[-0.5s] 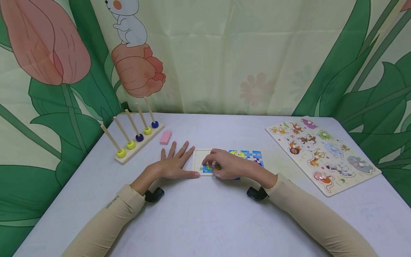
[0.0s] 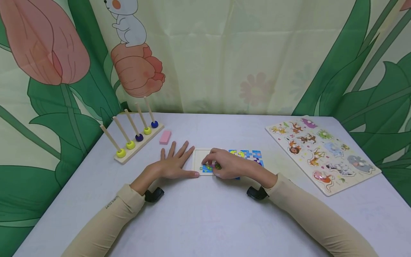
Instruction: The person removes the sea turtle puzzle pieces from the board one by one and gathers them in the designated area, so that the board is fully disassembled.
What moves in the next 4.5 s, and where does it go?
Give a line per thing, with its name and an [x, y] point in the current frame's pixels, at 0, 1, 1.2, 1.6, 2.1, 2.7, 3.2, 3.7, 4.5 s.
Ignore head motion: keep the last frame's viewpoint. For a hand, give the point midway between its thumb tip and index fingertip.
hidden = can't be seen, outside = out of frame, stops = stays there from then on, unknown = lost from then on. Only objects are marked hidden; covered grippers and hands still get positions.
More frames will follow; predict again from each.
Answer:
blue and green turtle puzzle edge piece: [207, 169] [206, 169] [206, 169] [206, 169] [206, 169] [210, 168] [221, 169] [239, 170] [248, 175]
right hand: [210, 168] [209, 169] [209, 169] [209, 170] [209, 170] [213, 169] [225, 170] [241, 172] [251, 177]

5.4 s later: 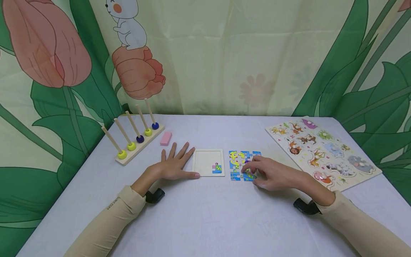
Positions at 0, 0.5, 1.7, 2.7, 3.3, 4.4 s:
pink, green and blue turtle puzzle corner piece: [217, 168] [217, 168] [217, 168] [216, 169] [217, 168] [237, 170]
right hand: [251, 179] [246, 177] [221, 169] [220, 170] [219, 169] [241, 172]

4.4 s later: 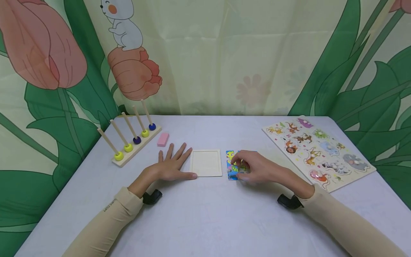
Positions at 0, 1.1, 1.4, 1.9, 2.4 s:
pink, green and blue turtle puzzle corner piece: [234, 170] [259, 175] stops
right hand: [238, 171] [264, 177] [263, 177] [263, 178] [264, 173]

